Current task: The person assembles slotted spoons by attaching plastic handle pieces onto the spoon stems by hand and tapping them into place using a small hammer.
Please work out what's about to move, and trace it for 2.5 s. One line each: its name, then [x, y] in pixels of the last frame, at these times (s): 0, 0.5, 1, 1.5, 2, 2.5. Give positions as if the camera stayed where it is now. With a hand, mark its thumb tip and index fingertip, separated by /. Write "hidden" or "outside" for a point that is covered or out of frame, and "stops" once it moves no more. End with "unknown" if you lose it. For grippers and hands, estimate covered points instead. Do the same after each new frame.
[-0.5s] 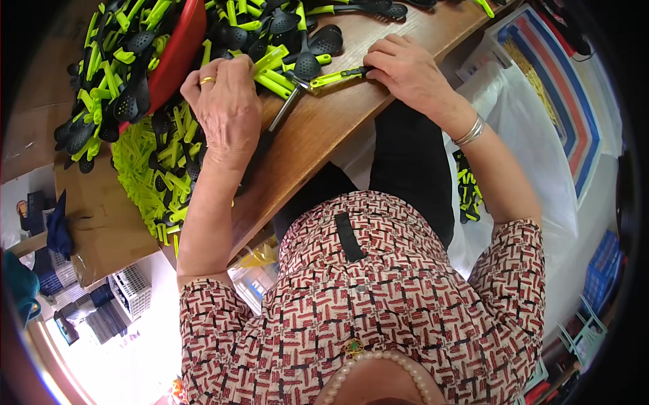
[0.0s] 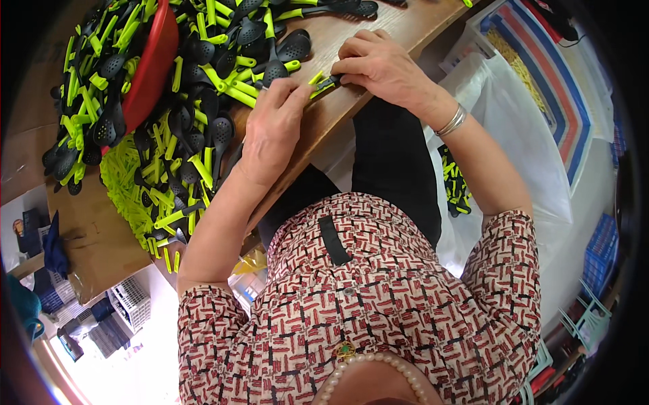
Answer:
black slotted spoon with green handle: [339, 78] [337, 79] [338, 80] [338, 86] [365, 87] [369, 99]
green plastic handle piece: [314, 79] [322, 86] [325, 87] [326, 94] [342, 89] [347, 81]
small hammer with black grip: [239, 152] [239, 152] [239, 152] [239, 152] [264, 113] [265, 98]
left hand: [293, 103]/[308, 86] [301, 100]/[308, 87] [305, 102]/[313, 89] [310, 110]/[320, 96] [287, 123]/[285, 105] [268, 108]/[263, 106]
right hand: [345, 80]/[340, 71] [343, 79]/[334, 69] [344, 84]/[334, 70] [346, 90]/[341, 81] [377, 92]/[378, 85] [365, 100]/[366, 112]

